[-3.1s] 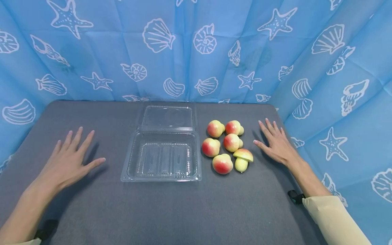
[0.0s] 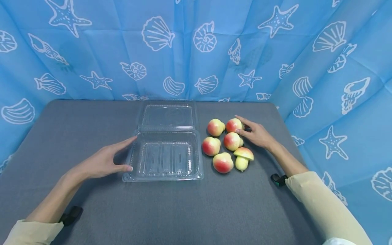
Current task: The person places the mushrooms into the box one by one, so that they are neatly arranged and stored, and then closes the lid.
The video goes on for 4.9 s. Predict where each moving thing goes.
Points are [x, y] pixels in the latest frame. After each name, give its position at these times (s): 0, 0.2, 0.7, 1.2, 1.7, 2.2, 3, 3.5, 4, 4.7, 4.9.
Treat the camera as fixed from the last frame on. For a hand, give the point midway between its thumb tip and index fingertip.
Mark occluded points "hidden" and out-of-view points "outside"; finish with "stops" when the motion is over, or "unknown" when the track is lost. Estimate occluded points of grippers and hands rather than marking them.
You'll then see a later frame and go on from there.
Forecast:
red and yellow toy mushroom: [235, 126] [236, 125] [239, 121] [239, 122] [233, 123] [224, 126] [208, 133] [195, 139] [184, 145] [170, 151] [166, 153]
right hand: [240, 124] [241, 122] [244, 119] [244, 119] [237, 121] [229, 125] [211, 133] [199, 140] [188, 145] [172, 151] [169, 153]

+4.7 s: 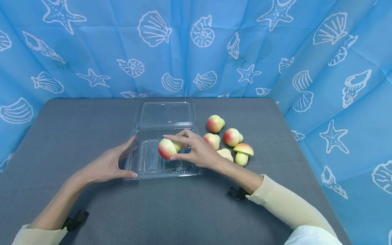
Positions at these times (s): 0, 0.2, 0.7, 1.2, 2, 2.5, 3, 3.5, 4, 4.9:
red and yellow toy mushroom: [169, 148] [165, 150] [157, 154] [152, 157] [146, 163] stops
right hand: [172, 148] [168, 150] [159, 153] [153, 157] [149, 161] [151, 157] [160, 150] [171, 144] [185, 138] [212, 134]

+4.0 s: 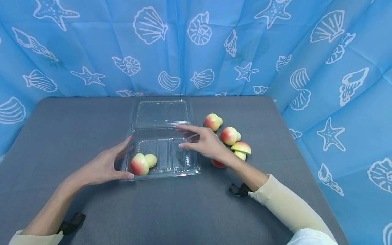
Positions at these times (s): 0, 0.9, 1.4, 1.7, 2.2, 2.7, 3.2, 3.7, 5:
red and yellow toy mushroom: [241, 151] [241, 151] [241, 151] [241, 151] [241, 151] [241, 151] [243, 153] [242, 152] [239, 140]
right hand: [182, 137] [209, 133] [224, 137] [231, 138] [243, 143] [246, 147] [244, 152] [243, 152] [242, 141]

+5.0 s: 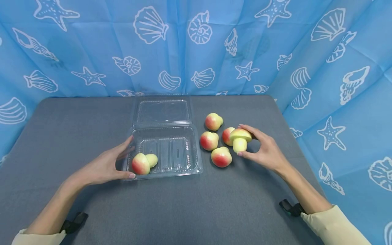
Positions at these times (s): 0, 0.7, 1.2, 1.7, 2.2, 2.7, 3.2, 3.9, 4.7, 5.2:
red and yellow toy mushroom: [240, 140] [223, 137] [209, 135] [195, 134] [182, 136] [171, 137] [161, 139] [152, 142] [146, 145] [145, 146]
right hand: [243, 140] [226, 137] [212, 135] [200, 136] [187, 137] [175, 137] [165, 139] [157, 141] [152, 144] [153, 142]

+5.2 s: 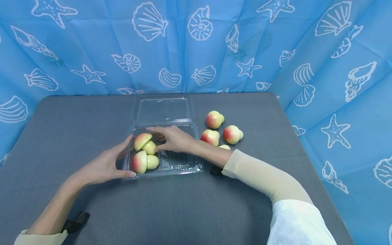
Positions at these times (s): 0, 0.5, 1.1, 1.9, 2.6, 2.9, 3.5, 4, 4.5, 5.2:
right hand: [153, 141] [160, 135] [172, 130] [197, 127] [215, 125] [222, 125] [235, 128] [241, 134] stops

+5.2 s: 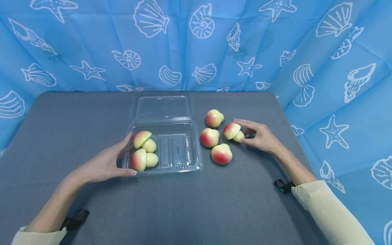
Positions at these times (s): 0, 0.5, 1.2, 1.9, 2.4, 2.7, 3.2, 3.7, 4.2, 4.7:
red and yellow toy mushroom: [233, 133] [235, 127] [227, 122] [213, 124] [202, 124] [196, 125] [186, 128] [178, 129] [169, 132] [165, 136]
right hand: [240, 132] [242, 127] [234, 123] [220, 125] [209, 125] [202, 126] [192, 128] [183, 130] [174, 132] [168, 135]

